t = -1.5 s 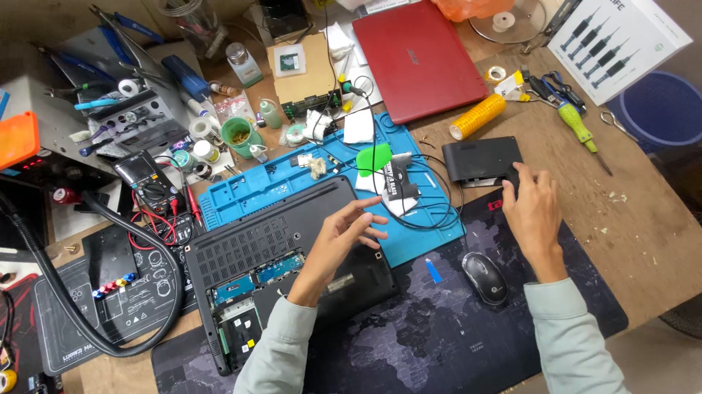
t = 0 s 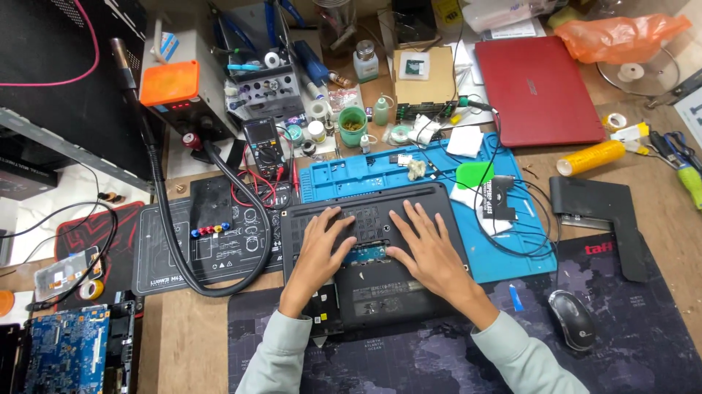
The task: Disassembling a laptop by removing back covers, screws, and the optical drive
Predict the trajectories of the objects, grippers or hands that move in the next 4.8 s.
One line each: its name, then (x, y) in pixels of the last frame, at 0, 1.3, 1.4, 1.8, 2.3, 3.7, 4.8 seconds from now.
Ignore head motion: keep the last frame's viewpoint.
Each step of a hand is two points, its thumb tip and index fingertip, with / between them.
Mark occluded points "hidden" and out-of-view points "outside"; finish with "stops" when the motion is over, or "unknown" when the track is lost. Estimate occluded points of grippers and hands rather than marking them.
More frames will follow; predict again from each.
dark blue precision screwdriver: hidden hidden hidden hidden (282, 142) (319, 147) (503, 231)
left hand: (354, 238)/(354, 219) (282, 200)/(294, 190) (284, 199)/(296, 191) (290, 189)/(296, 191) (290, 188)/(296, 196) (289, 186)/(296, 190) (450, 233)/(458, 227)
right hand: (387, 251)/(390, 214) (379, 239)/(381, 203) (378, 240)/(381, 202) (376, 239)/(382, 203) (275, 150)/(274, 141) (320, 154)/(318, 140) (501, 233)/(524, 208)

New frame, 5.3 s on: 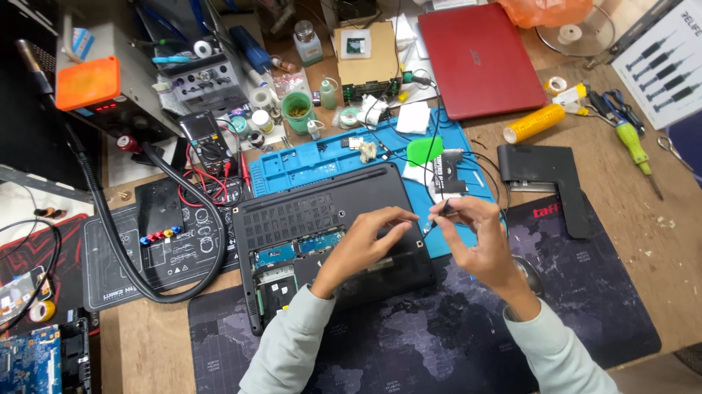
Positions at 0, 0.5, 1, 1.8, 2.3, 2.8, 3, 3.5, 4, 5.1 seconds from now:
dark blue precision screwdriver: (439, 217) (444, 214) (417, 254) (350, 250) (392, 293) (382, 262) (386, 228) (442, 200) (440, 213) (392, 180)
left hand: (411, 225)/(419, 218) (298, 197)/(299, 192) (251, 202)/(245, 200) (250, 189)/(247, 193) (245, 199)/(243, 190) (266, 204)/(251, 191) (309, 210)/(305, 194) (391, 214)/(402, 201) (414, 220)/(430, 208) (383, 196)/(390, 187)
right hand: (440, 219)/(454, 198) (446, 224)/(439, 199) (396, 302)/(425, 231) (339, 292)/(340, 239) (390, 297)/(380, 269) (377, 280)/(371, 254) (394, 238)/(377, 219) (441, 207)/(471, 183) (444, 214)/(466, 192) (386, 183)/(408, 166)

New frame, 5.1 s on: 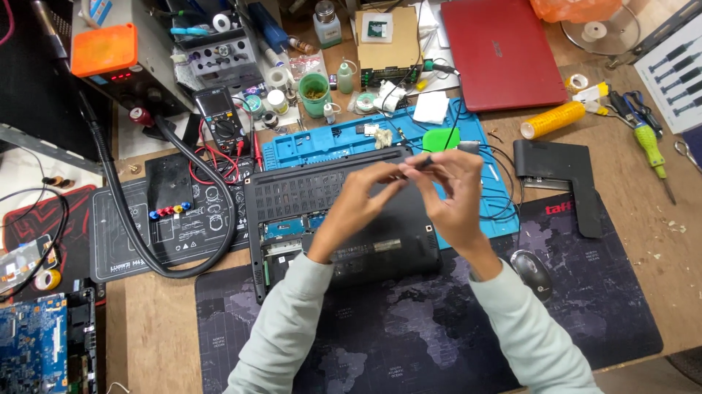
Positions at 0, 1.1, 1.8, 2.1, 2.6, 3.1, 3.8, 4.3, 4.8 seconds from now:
dark blue precision screwdriver: (417, 165) (358, 163) (352, 162) stops
left hand: (404, 182)/(412, 173) (352, 175)/(364, 170) (361, 175)/(351, 177) (362, 169)/(372, 156) (365, 177)/(357, 174) (360, 172)/(356, 169) (363, 172)/(364, 163) (367, 173)/(367, 168) (364, 176)/(357, 174)
right hand: (411, 168)/(436, 151) (346, 165)/(355, 156) (345, 163)/(359, 156) (350, 159)/(354, 151) (348, 167)/(358, 159) (347, 170)/(357, 158) (354, 161)/(357, 150) (357, 158)/(357, 146) (351, 168)/(358, 158)

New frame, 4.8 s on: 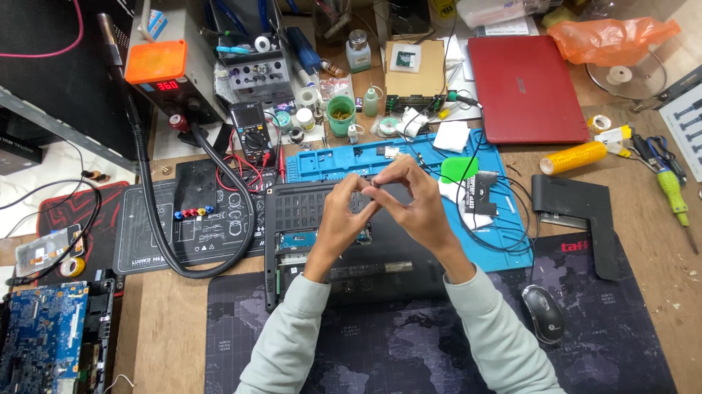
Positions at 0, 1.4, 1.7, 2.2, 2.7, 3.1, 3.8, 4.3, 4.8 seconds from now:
dark blue precision screwdriver: (372, 184) (367, 188) (368, 191) (365, 185) (372, 182) (408, 161) (406, 128) (359, 123) (368, 114)
left hand: (382, 198)/(374, 195) (379, 201)/(372, 200) (368, 218)/(366, 208) (369, 216)/(366, 209) (364, 219)/(365, 204) (362, 213)/(359, 212) (302, 163)/(298, 160) stops
right hand: (370, 189)/(378, 181) (369, 190)/(376, 182) (366, 191)/(376, 178) (367, 187)/(367, 165) (379, 181)/(390, 153) (402, 168)/(421, 140) (404, 137)/(409, 130) (352, 141)/(359, 130) (357, 133)/(363, 123)

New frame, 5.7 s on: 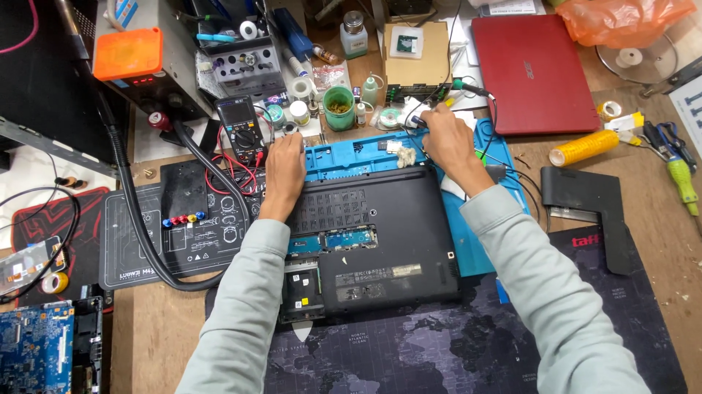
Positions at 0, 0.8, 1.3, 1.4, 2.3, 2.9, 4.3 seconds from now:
dark blue precision screwdriver: (419, 120) (422, 125) (421, 121) (420, 120) (423, 119) (424, 115) (418, 202)
right hand: (431, 137)/(424, 123) (428, 134)/(423, 123) (427, 130)/(425, 120) (428, 129)/(425, 119) (431, 129)/(424, 116) (427, 124)/(425, 113) (394, 199)/(398, 186)

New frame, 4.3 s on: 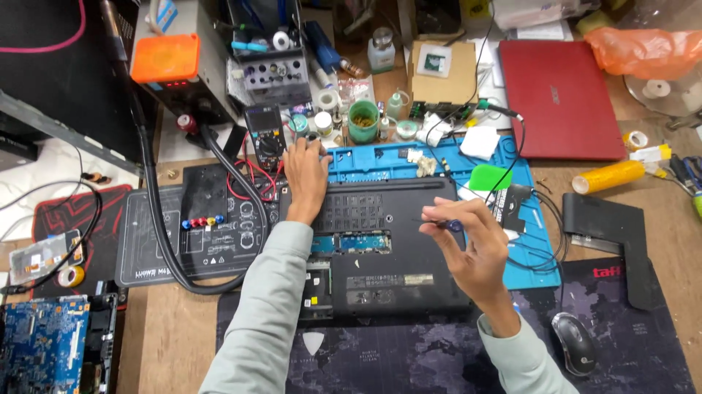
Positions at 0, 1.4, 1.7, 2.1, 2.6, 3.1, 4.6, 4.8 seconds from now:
dark blue precision screwdriver: (448, 225) (281, 231) (262, 258) (260, 274) (258, 272) (240, 282) (251, 276) (247, 282)
left hand: (329, 159)/(321, 157) (265, 220)/(273, 219) (255, 255)/(261, 253) (262, 280)/(284, 267) (270, 281)/(283, 278) (268, 273)/(258, 280) (271, 274)/(275, 267) (278, 277)/(270, 273)
right hand: (422, 220)/(427, 208) (280, 233)/(291, 207) (264, 261)/(265, 238) (253, 280)/(253, 267) (248, 278)/(251, 266) (230, 295)/(223, 282) (245, 280)/(237, 268) (239, 293)/(237, 281)

